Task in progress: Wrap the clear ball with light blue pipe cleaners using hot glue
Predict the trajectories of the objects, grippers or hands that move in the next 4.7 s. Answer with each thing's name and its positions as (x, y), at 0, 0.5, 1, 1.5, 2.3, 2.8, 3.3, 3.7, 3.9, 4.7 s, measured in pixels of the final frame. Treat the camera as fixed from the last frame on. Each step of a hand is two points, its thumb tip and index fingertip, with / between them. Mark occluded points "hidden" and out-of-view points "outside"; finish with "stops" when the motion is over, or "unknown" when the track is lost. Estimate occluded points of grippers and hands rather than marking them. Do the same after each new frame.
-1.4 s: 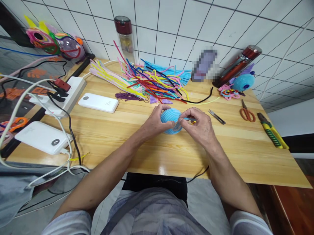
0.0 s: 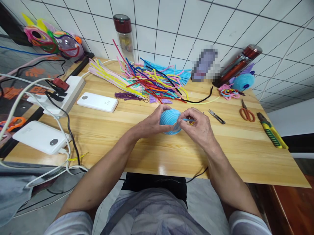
clear ball wrapped in light blue pipe cleaners: (171, 121) (171, 120) (171, 121) (171, 121) (172, 121) (171, 121) (171, 120) (171, 121) (171, 121) (167, 112)
left hand: (177, 128)/(171, 111) (177, 127)/(171, 109) (177, 124)/(171, 110) (174, 123)/(170, 109) (175, 124)/(172, 108) (176, 125)/(171, 110) (172, 123)/(171, 107) (174, 126)/(174, 109) (174, 126)/(174, 108) (171, 113)/(166, 100)
right hand: (180, 121)/(180, 122) (181, 119)/(181, 120) (179, 120)/(180, 122) (181, 119)/(181, 121) (182, 120)/(181, 121) (180, 121)/(180, 123) (181, 120)/(180, 121) (181, 120)/(180, 121) (181, 121)/(180, 121) (197, 112)/(200, 104)

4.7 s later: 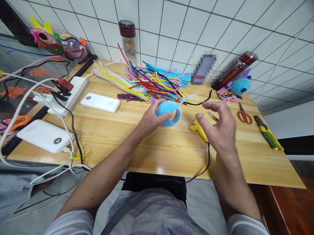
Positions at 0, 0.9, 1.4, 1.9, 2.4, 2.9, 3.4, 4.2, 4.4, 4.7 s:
clear ball wrapped in light blue pipe cleaners: (169, 114) (171, 105) (170, 103) (171, 105) (172, 105) stops
yellow hot glue gun: (198, 128) (198, 124) (226, 114) (206, 113) (203, 112) (203, 113) (205, 113) (206, 113) stops
left hand: (172, 114)/(167, 102) (169, 104)/(166, 93) (167, 101)/(162, 94) (170, 104)/(165, 97) (172, 106)/(166, 96) stops
right hand: (197, 114)/(200, 106) (201, 133)/(202, 127) (213, 125)/(206, 117) (202, 125)/(193, 118) (200, 124)/(191, 119) (200, 124)/(191, 122) (201, 124)/(193, 124) (201, 124)/(194, 123) (201, 124)/(194, 123) (202, 123)/(196, 125)

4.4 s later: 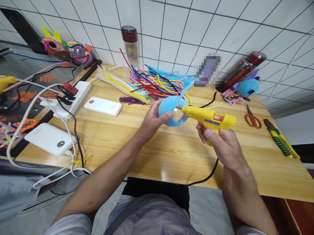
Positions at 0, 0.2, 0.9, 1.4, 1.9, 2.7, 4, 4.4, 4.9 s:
clear ball wrapped in light blue pipe cleaners: (173, 111) (174, 111) (169, 109) (174, 115) (176, 121) (176, 122) (176, 125) stops
yellow hot glue gun: (208, 119) (209, 118) (198, 127) (193, 139) stops
left hand: (174, 112)/(168, 101) (174, 112)/(167, 101) (170, 108)/(163, 100) (179, 119)/(170, 105) (182, 124)/(174, 109) (180, 127)/(176, 108) (178, 129)/(175, 111) (177, 129)/(174, 112) (179, 127)/(175, 114)
right hand: (204, 130)/(196, 127) (204, 129)/(198, 130) (199, 139)/(200, 130) (201, 132)/(201, 125) (190, 118)/(186, 117) (187, 120)/(188, 123) (185, 122)/(187, 125) stops

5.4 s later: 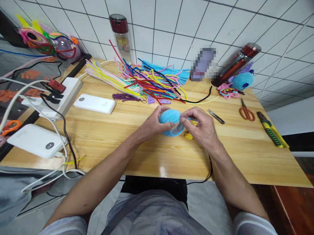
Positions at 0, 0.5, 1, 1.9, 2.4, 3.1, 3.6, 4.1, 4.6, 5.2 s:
left hand: (175, 125)/(169, 110) (175, 123)/(168, 108) (175, 122)/(168, 107) (176, 123)/(169, 107) (177, 124)/(172, 107) (175, 123)/(172, 109) (174, 127)/(171, 109) (177, 128)/(171, 111) (176, 131)/(173, 109) (176, 132)/(174, 112)

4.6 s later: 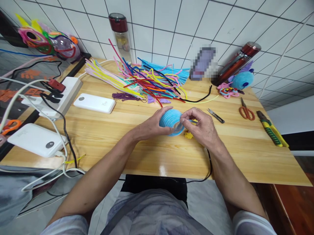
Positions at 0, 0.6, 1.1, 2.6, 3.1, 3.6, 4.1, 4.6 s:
left hand: (176, 130)/(173, 108) (176, 131)/(174, 111) (175, 130)/(172, 107) (176, 122)/(172, 110) stops

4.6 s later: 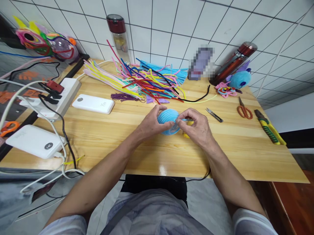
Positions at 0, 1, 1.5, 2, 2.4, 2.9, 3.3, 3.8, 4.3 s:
left hand: (173, 123)/(167, 110) (170, 115)/(166, 110) (172, 120)/(168, 109) (171, 123)/(165, 110) (170, 122)/(167, 110) (171, 120)/(167, 109) (171, 116)/(166, 110) (171, 115)/(166, 111) (171, 118)/(166, 105)

